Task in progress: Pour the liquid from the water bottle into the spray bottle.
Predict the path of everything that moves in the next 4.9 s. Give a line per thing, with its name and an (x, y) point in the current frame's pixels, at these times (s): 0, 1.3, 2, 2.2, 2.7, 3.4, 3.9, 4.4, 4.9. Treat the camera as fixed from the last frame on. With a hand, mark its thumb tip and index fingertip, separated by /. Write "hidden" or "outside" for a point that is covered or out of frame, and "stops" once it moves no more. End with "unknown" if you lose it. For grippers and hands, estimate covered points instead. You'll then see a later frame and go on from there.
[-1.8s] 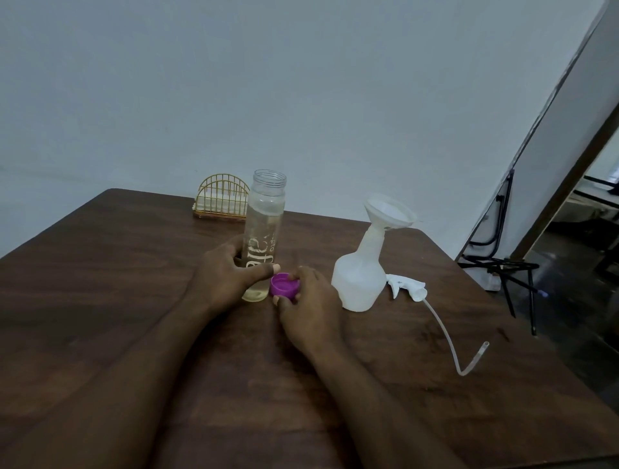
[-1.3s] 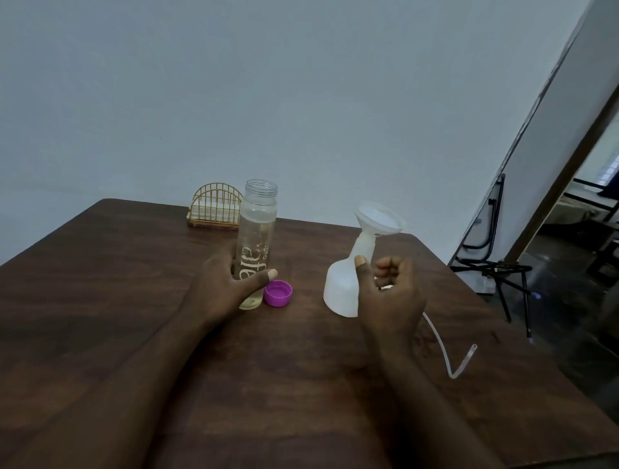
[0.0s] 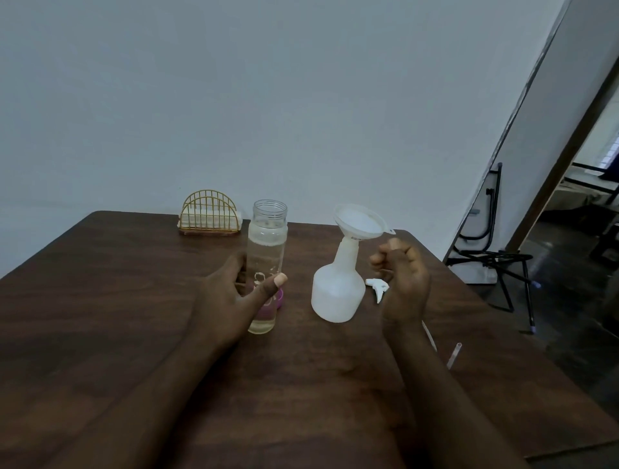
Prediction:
clear water bottle: (265, 266) (280, 222) (281, 217) (280, 215) (275, 203) stops
left hand: (283, 276)/(267, 258) (298, 238)/(274, 207) (294, 231)/(280, 189) (295, 228)/(281, 185) (291, 220)/(284, 180) (292, 219)/(287, 175) (293, 217)/(287, 174) (292, 217)/(288, 175) (288, 216)/(285, 174)
right hand: (392, 245)/(381, 251) (378, 215)/(378, 226) (379, 221)/(379, 228) stops

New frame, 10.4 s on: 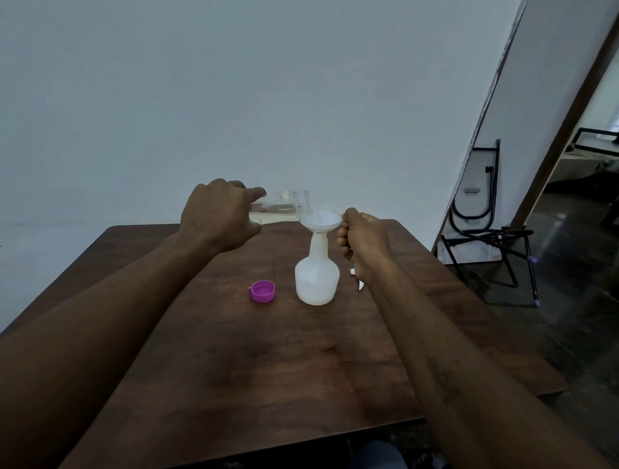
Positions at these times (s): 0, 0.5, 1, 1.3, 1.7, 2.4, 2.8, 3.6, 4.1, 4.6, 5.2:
clear water bottle: (252, 207) (252, 207) (252, 207) (252, 207) (251, 207) (251, 205) (252, 204) (252, 204) (254, 198) stops
left hand: (261, 220)/(264, 185) (261, 220)/(264, 186) (261, 219)/(264, 185) (261, 219)/(264, 185) (260, 219)/(264, 186) (260, 218)/(265, 184) (260, 216)/(265, 182) (261, 216)/(266, 181) (263, 211)/(268, 177) (265, 210)/(269, 176) (265, 208)/(269, 171)

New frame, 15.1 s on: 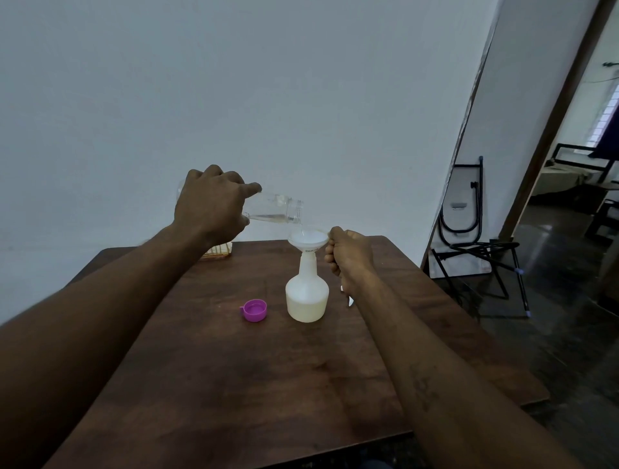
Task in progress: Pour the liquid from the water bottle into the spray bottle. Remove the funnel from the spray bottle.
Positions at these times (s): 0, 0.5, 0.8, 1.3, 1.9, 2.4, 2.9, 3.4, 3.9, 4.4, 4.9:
clear water bottle: (242, 201) (251, 192) (267, 185) (291, 184) (269, 188) (251, 233) (257, 271) (206, 292) (209, 286) stops
purple bottle cap: (254, 310) (254, 310) (254, 310) (254, 310) (254, 310) (254, 310) (254, 310) (252, 311) (248, 276) (196, 230) (196, 243)
left hand: (250, 214)/(259, 180) (253, 206)/(269, 177) (263, 184)/(286, 177) (292, 181)/(300, 183) (261, 187)/(284, 181) (265, 251)/(250, 222) (275, 277)/(256, 258) (227, 304)/(203, 281) (221, 320)/(201, 294) (215, 319)/(196, 293) (217, 313)/(199, 295)
right hand: (333, 238)/(332, 242) (334, 238)/(333, 244) (334, 238)/(334, 244) (335, 237)/(333, 244) (333, 240)/(332, 245) (332, 233)/(332, 246) (340, 224)/(337, 255) (241, 319)/(244, 298) (239, 281)/(240, 260) (186, 235)/(192, 218) (191, 252)/(195, 234)

